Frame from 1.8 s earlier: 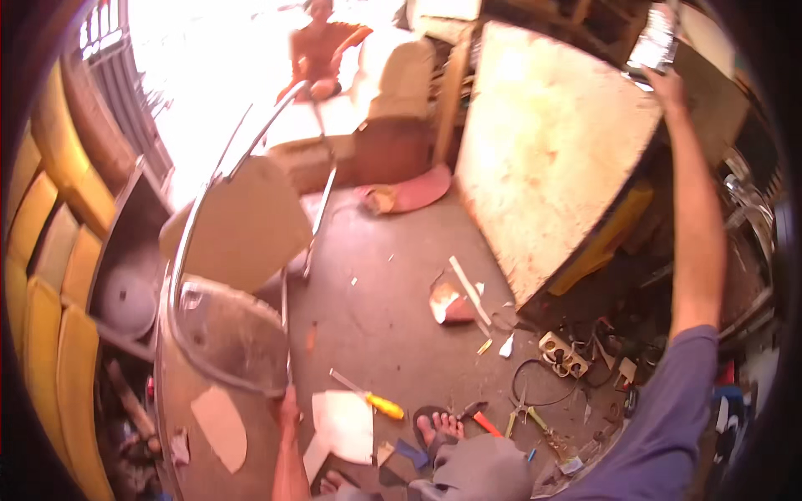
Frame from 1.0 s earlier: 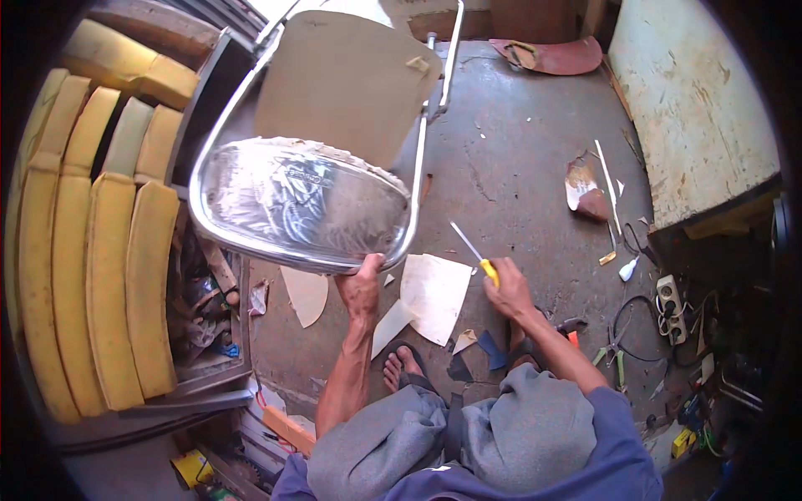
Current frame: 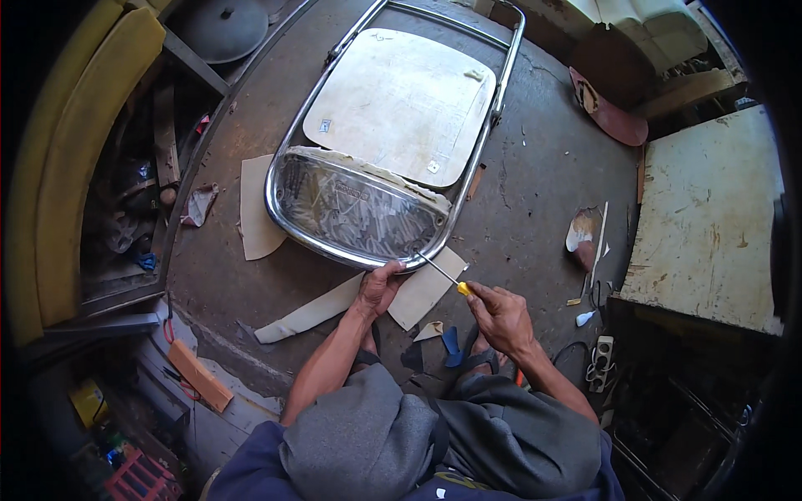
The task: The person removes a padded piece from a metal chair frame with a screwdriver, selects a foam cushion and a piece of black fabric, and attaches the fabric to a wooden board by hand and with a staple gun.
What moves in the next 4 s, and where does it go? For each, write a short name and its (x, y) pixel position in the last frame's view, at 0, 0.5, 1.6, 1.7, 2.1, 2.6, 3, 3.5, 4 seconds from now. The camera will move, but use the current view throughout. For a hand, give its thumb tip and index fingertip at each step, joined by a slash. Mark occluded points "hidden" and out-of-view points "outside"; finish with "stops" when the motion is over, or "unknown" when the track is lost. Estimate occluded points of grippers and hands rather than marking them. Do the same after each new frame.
yellow-handled screwdriver: (456, 283) (466, 281) (468, 269) (472, 271) (464, 266) (427, 248) (414, 230) (491, 244) (456, 241)
right hand: (474, 299)/(473, 284) (485, 284)/(475, 286) (471, 291)/(471, 267) (478, 288)/(480, 272) (468, 282)/(471, 270) (421, 260)/(429, 249) (414, 248)/(427, 250) (482, 259)/(494, 257) (472, 265)/(468, 247)

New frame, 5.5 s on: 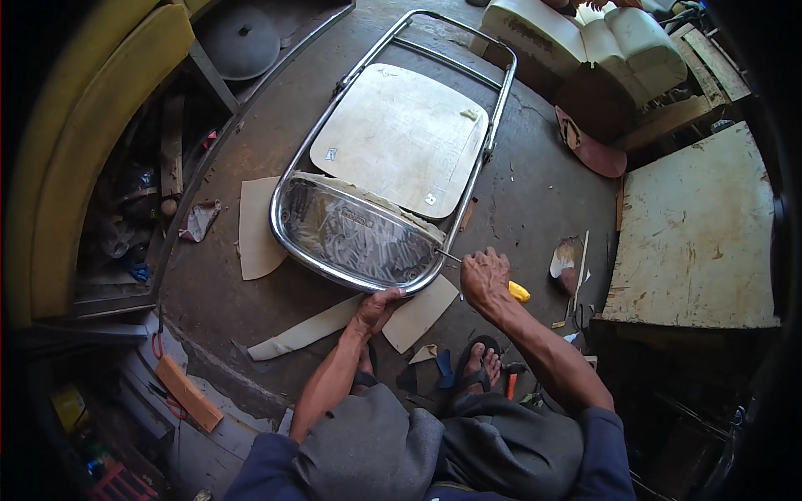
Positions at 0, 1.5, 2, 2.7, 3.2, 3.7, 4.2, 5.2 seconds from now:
chrome folding chair frame: (392, 153) (401, 151) (398, 153) (401, 153) (410, 140) (408, 142) (440, 119) (440, 119)
yellow-handled screwdriver: (508, 287) (437, 243) (444, 244) (432, 303) (485, 279) (463, 258) (480, 281) (480, 281)
foam-padded wooden backrest board: (358, 228) (361, 230) (360, 232) (361, 232) (328, 277) (255, 284) (293, 278) (298, 265)
left hand: (402, 293)/(414, 286) (364, 281)/(392, 267) (366, 281)/(392, 269) (368, 282)/(388, 275) (332, 323)/(342, 309) (297, 370)/(305, 354) (311, 350)/(315, 327) (320, 339)/(325, 318)
right hand: (468, 271)/(472, 270) (433, 250)/(439, 245) (436, 251)/(447, 255) (389, 303)/(375, 277) (432, 268)/(430, 254) (456, 269)/(465, 244) (393, 329)/(394, 284) (416, 301)/(413, 284)

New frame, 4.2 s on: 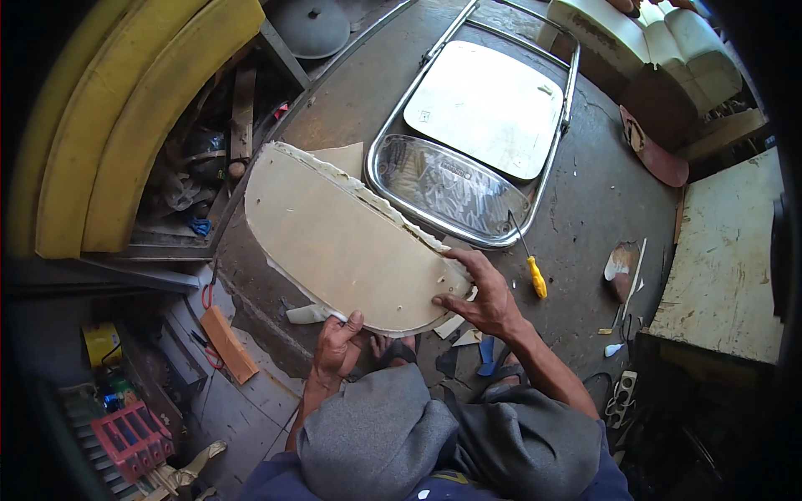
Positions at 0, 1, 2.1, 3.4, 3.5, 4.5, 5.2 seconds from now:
foam-padded wooden backrest board: (351, 240) (357, 230) (402, 200) (462, 222) (459, 220) (428, 233) (444, 229)
left hand: (358, 312)/(366, 293) (368, 303)/(377, 285) (398, 315)/(396, 327) (397, 313)/(396, 270) (401, 316)/(401, 273) (475, 199)/(473, 207) (456, 220)/(462, 219)
right hand: (441, 301)/(447, 256) (468, 278)/(468, 262) (469, 277)/(475, 243) (493, 270)/(491, 227) (489, 264)/(489, 225) (469, 274)/(463, 261) (483, 258)/(464, 267)

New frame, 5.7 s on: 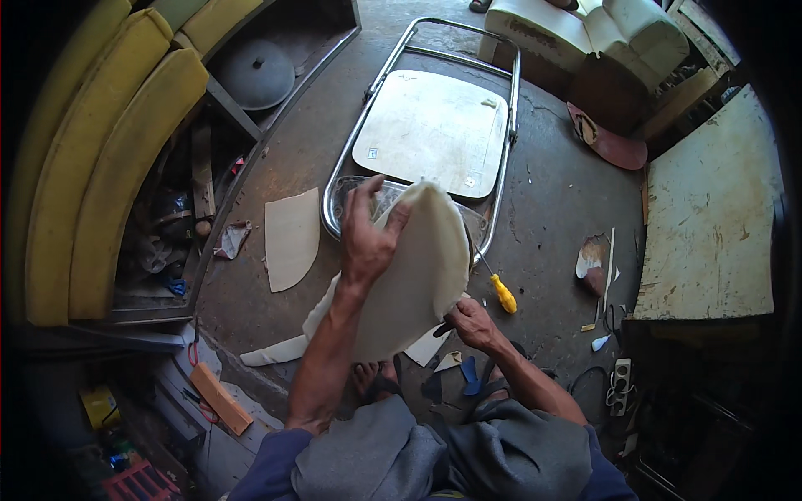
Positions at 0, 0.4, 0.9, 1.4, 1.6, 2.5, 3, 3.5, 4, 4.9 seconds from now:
foam-padded wooden backrest board: (401, 278) (402, 297) (411, 308) (442, 273) (451, 276) (457, 277) (459, 260) (427, 207) hidden hidden
left hand: (406, 203)/(388, 189) (408, 208)/(396, 205) (422, 226)/(413, 222) (365, 263)/(354, 246) (365, 298)/(357, 282) (368, 298)/(363, 286) (394, 300)/(389, 291) (344, 267)/(342, 261) unknown
right hand: (442, 302)/(433, 313) (463, 284)/(443, 281) (455, 266)/(453, 259) (533, 242)/(527, 240) (545, 249)/(542, 242) (550, 251)/(547, 244) (553, 249)/(547, 242) (549, 198)/(529, 193) unknown

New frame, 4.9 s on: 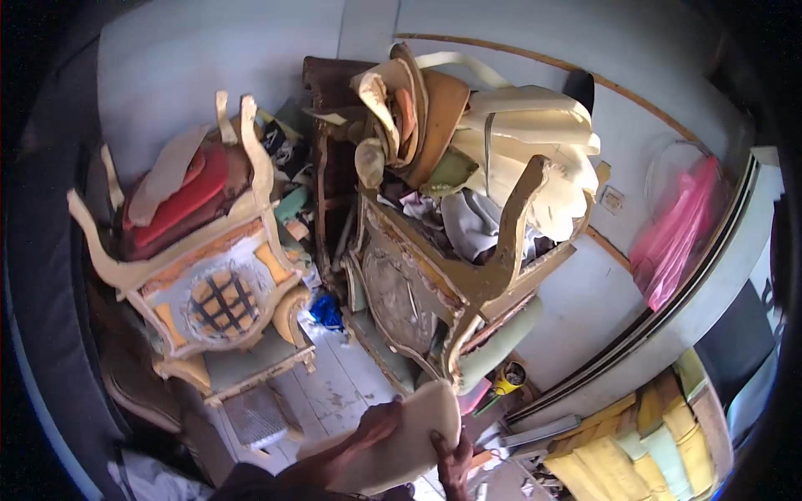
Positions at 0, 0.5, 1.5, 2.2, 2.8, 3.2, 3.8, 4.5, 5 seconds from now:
foam-padded wooden backrest board: (395, 442) (275, 333) (275, 296) (306, 250) (312, 268) (280, 280) (363, 389) (436, 500) (396, 495)
black fabric piece: hidden (454, 138) (470, 106) (459, 133) (459, 121) (512, 82) (557, 467) outside outside
left hand: (398, 411)/(390, 403) (300, 287)/(302, 296) (294, 245)/(301, 258) (330, 217)/(337, 233) (333, 229)/(340, 248) (311, 239)/(323, 260) (403, 354)/(388, 371) (472, 484)/(453, 478) (421, 497)/(412, 491)
right hand: (434, 437)/(444, 428) (403, 174)/(423, 164) (453, 130)/(460, 131) (443, 141)/(453, 134) (485, 96)/(499, 103) outside/(612, 1) unknown

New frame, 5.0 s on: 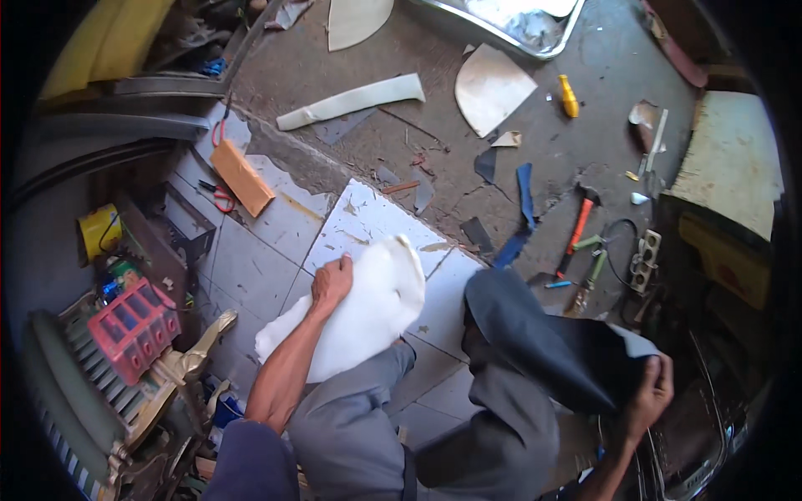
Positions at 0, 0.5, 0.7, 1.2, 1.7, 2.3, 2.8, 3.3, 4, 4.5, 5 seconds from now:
foam-padded wooden backrest board: (357, 311) (391, 326) (375, 277) (360, 297) (360, 297) (360, 297) (455, 231) (465, 235) (461, 242) (416, 256) (376, 269)
black fabric piece: (558, 344) (590, 290) (588, 312) (500, 323) (370, 260) (370, 262) (376, 252) (380, 249) (391, 260) (377, 249) (434, 208)
left hand: (347, 255)/(345, 270) (403, 273)/(398, 284) (393, 222)/(388, 232) (328, 235)/(337, 213) (254, 266)/(258, 253) (268, 265)/(266, 263) (305, 271)/(301, 266) (306, 260)/(297, 254) (298, 263)/(295, 266) (274, 260)/(273, 257) (296, 299)/(297, 291)
right hand: (656, 355)/(647, 359) (656, 280)/(650, 274) (635, 344)/(633, 315) (583, 314)/(600, 287) (442, 269)/(443, 253) (440, 234)/(446, 223) (431, 253)/(445, 238) (451, 248)/(466, 229) (475, 248)/(489, 234) (480, 236)/(478, 227) (478, 250)/(469, 244)

